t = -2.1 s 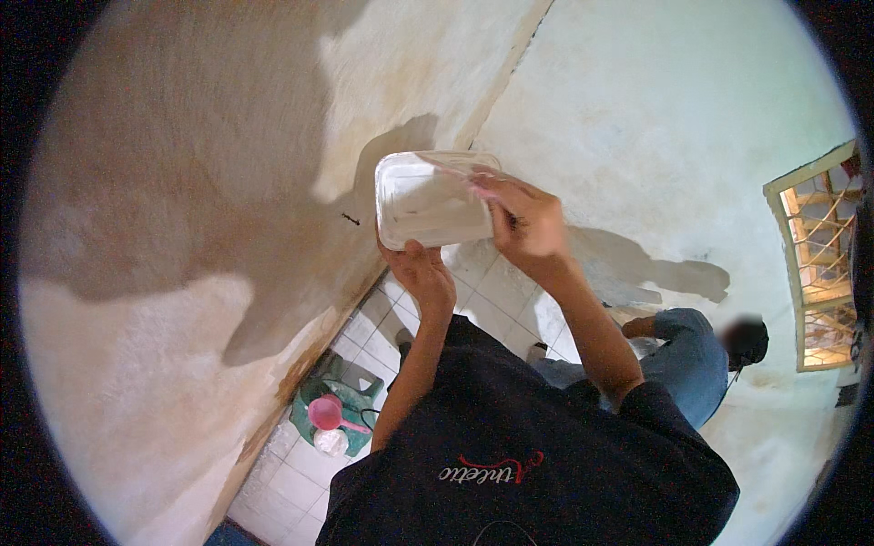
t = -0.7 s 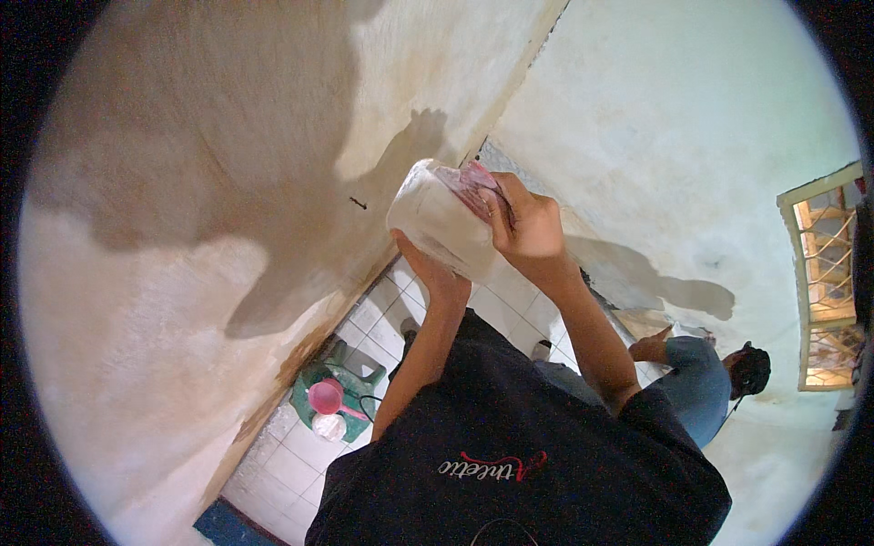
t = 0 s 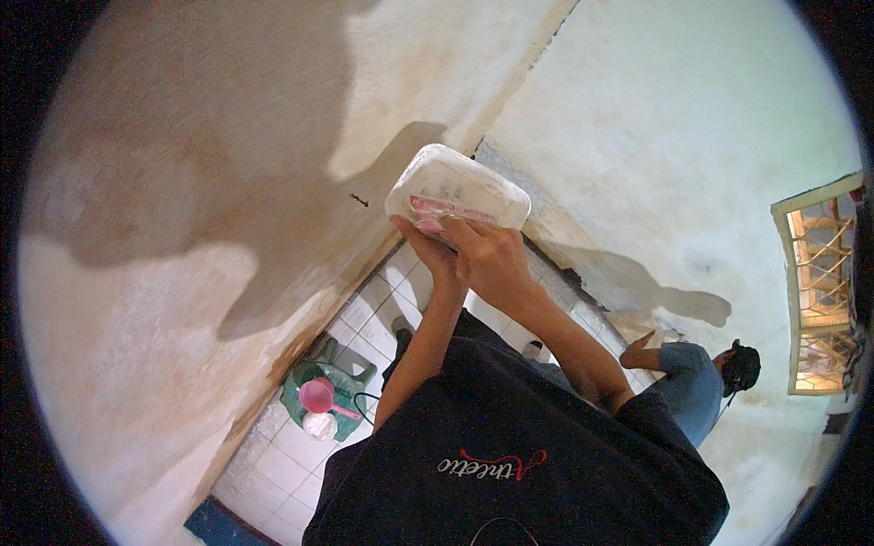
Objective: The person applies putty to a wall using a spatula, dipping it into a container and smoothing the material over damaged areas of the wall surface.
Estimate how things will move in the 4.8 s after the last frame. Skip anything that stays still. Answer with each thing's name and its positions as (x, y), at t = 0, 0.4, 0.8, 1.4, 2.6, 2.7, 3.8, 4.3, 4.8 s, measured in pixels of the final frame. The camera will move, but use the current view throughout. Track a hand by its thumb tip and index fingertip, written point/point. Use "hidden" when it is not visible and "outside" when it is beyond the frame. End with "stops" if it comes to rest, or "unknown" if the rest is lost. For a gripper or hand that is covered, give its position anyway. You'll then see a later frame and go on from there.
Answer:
white rectangular plastic container: (457, 195) (434, 204) (436, 186) (439, 179) (462, 230) (461, 229) (452, 239) (443, 247) (441, 278)
red plastic putty spatula: (442, 216) (459, 187) (421, 222) (447, 212) (482, 235) (482, 234) (486, 233) (481, 242) (469, 278)
left hand: (393, 222)/(428, 191) (382, 228)/(407, 191) (386, 224)/(404, 193) (377, 214)/(399, 177) (426, 221)/(456, 208) (426, 222)/(452, 209) (405, 228)/(432, 215) (402, 230)/(433, 218) (397, 259)/(426, 249)
right hand: (455, 247)/(440, 217) (469, 208)/(458, 190) (439, 233)/(431, 219) (477, 209)/(463, 197) (490, 227)/(488, 225) (490, 227)/(486, 228) (497, 229)/(488, 225) (495, 243)/(486, 237) (478, 276)/(470, 276)

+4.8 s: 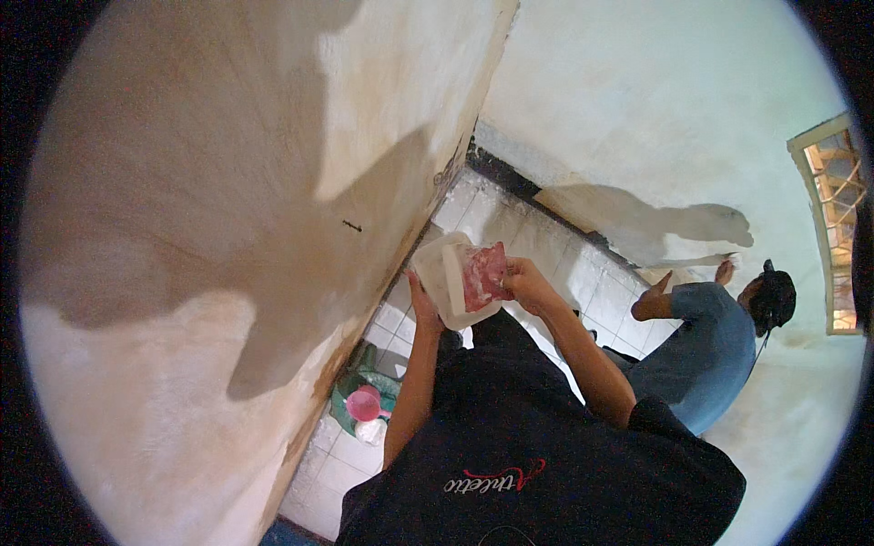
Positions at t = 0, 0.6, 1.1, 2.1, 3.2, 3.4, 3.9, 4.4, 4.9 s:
white rectangular plastic container: (453, 280) (439, 289) (434, 297) (418, 392) (409, 470) (403, 474) (368, 499) (346, 510) (359, 479)
red plastic putty spatula: (481, 276) (464, 281) (457, 297) (440, 387) (425, 470) (418, 478) (384, 504) (359, 517) (368, 487)
left hand: (404, 272)/(433, 253) (402, 280)/(426, 266) (398, 292)/(418, 282) (374, 389)/(395, 373) (369, 476)/(385, 456) (363, 479)/(380, 461) (332, 493)/(348, 480) (311, 507)/(327, 494) (330, 489)/(340, 471)
right hand: (489, 273)/(482, 272) (475, 287)/(469, 279) (466, 296)/(459, 292) (453, 394)/(443, 384) (431, 469)/(424, 461) (426, 479)/(417, 470) (389, 508)/(384, 497) (361, 518)/(355, 506) (372, 490)/(362, 477)

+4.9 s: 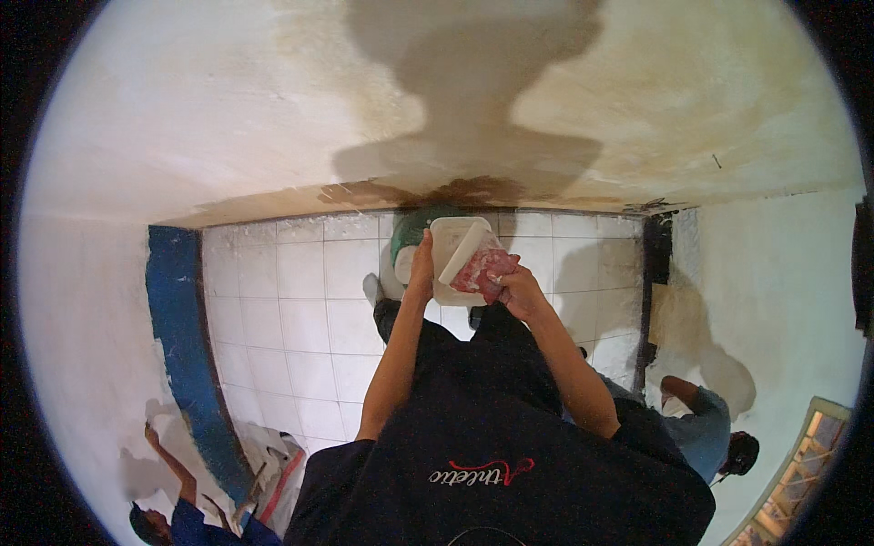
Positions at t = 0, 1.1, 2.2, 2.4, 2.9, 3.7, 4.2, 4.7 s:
white rectangular plastic container: (462, 259) (444, 259) (448, 250) (452, 248) (457, 240) (437, 252) (419, 259) hidden
red plastic putty spatula: (483, 270) (467, 267) (460, 270) (466, 270) (469, 260) (489, 186) (507, 163) (491, 178)
left hand: (426, 232)/(446, 234) (410, 246)/(430, 245) (418, 245)/(440, 239) (422, 243)/(445, 236) (426, 229)/(449, 227) (408, 235)/(428, 236) (388, 244)/(408, 247) unknown
right hand: (493, 275)/(489, 257) (482, 270)/(474, 261) (475, 275)/(470, 266) (476, 276)/(472, 268) (480, 266)/(477, 259) (502, 187)/(498, 181) (524, 168)/(519, 158) (505, 175)/(499, 172)

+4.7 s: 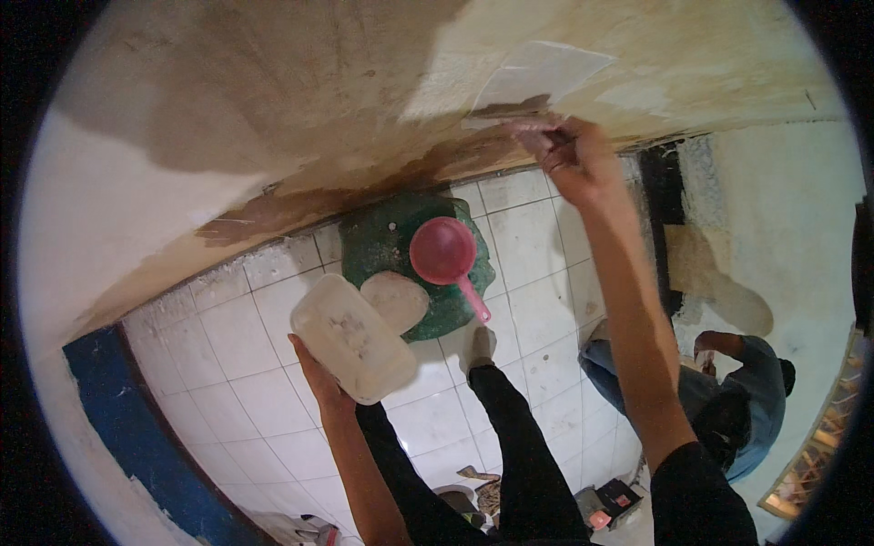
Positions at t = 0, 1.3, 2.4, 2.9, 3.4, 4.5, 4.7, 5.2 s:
red plastic putty spatula: (522, 128) (699, 107) (590, 113) (540, 104) (631, 146) (578, 110) (698, 58) (545, 113)
right hand: (553, 118)/(535, 113) (725, 102)/(685, 81) (641, 149)/(622, 124) (582, 91)/(561, 90) (660, 181)/(644, 155) (611, 128)/(596, 96) (743, 102)/(701, 58) (565, 120)/(536, 113)

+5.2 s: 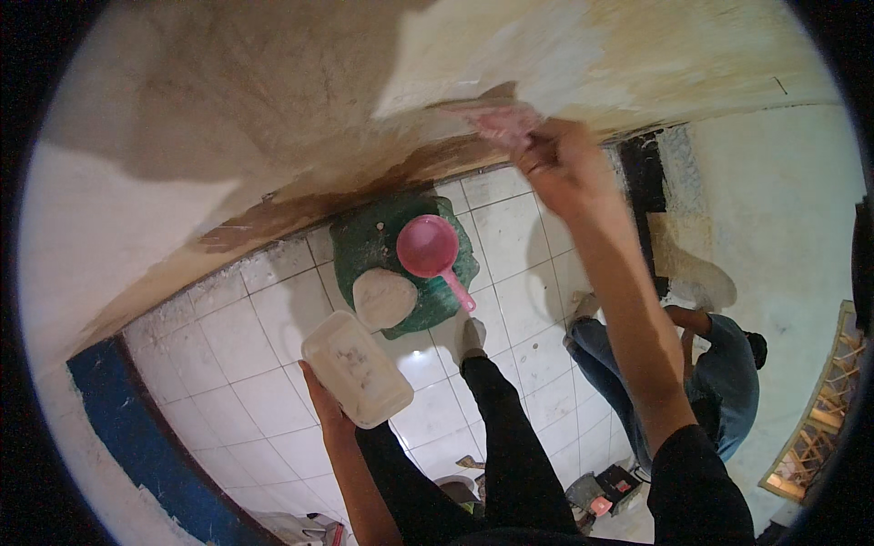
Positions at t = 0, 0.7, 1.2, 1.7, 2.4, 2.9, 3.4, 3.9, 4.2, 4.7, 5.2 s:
white rectangular plastic container: (356, 369) (359, 373) (375, 370) (397, 368) (394, 368) (392, 368) (388, 375) (387, 379) (384, 380) (379, 382) (373, 383)
red plastic putty spatula: (500, 120) (567, 158) (550, 157) (652, 111) (580, 122) (558, 144) (588, 133) (615, 108) (560, 153) (619, 105) (510, 137)
left hand: (298, 362)/(330, 339) (303, 365)/(333, 343) (322, 362)/(350, 342) (347, 354)/(372, 336) unknown
right hand: (517, 125)/(492, 120) (588, 170)/(583, 157) (566, 161)/(556, 149) (675, 118)/(655, 100) (602, 121)/(586, 113) (573, 140)/(566, 132) (602, 139)/(595, 130) (639, 115)/(630, 105) (570, 157)/(561, 150) (645, 105)/(628, 100) (530, 129)/(522, 126)

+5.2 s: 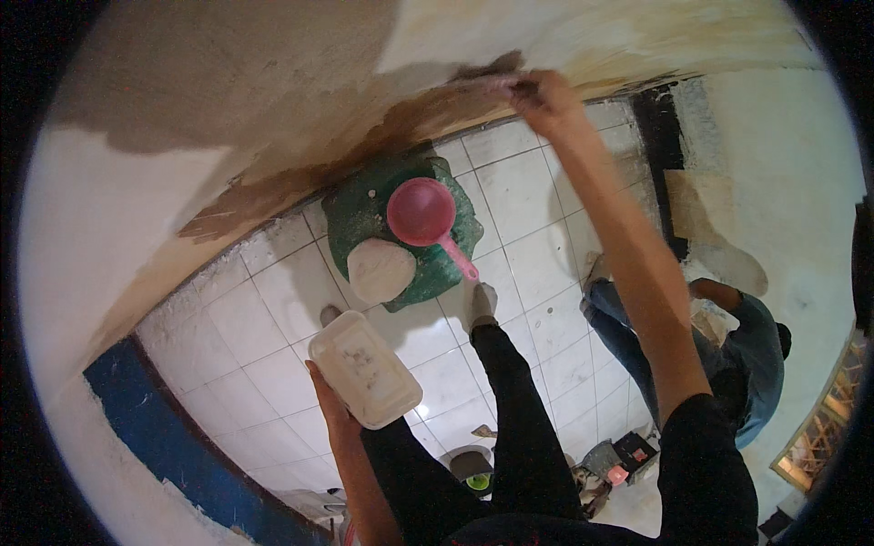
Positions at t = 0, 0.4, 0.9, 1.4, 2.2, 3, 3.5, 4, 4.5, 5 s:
white rectangular plastic container: (365, 369) (370, 378) (366, 378) (355, 385) (365, 382) (373, 383) (370, 377) (386, 373) (385, 375) (391, 361)
red plastic putty spatula: (494, 86) (509, 93) (485, 44) (422, 93) (488, 83) (507, 59) (522, 106) (582, 91) (584, 45) (543, 80)
left hand: (306, 362)/(336, 337) (312, 374)/(342, 352) (311, 375)/(339, 350) (301, 386)/(329, 361) (309, 379)/(339, 354) (315, 377)/(346, 353) (310, 370)/(341, 345) (326, 366)/(357, 342) (329, 369)/(357, 348) (334, 350)/(363, 329)
right hand: (517, 74)/(508, 73) (546, 95)/(526, 84) (505, 58)/(491, 46) (445, 70)/(431, 74) (498, 78)/(495, 79) (522, 65)/(511, 68) (549, 84)/(535, 78) (613, 97)/(595, 81) (598, 58)/(588, 44) (565, 69)/(557, 68)

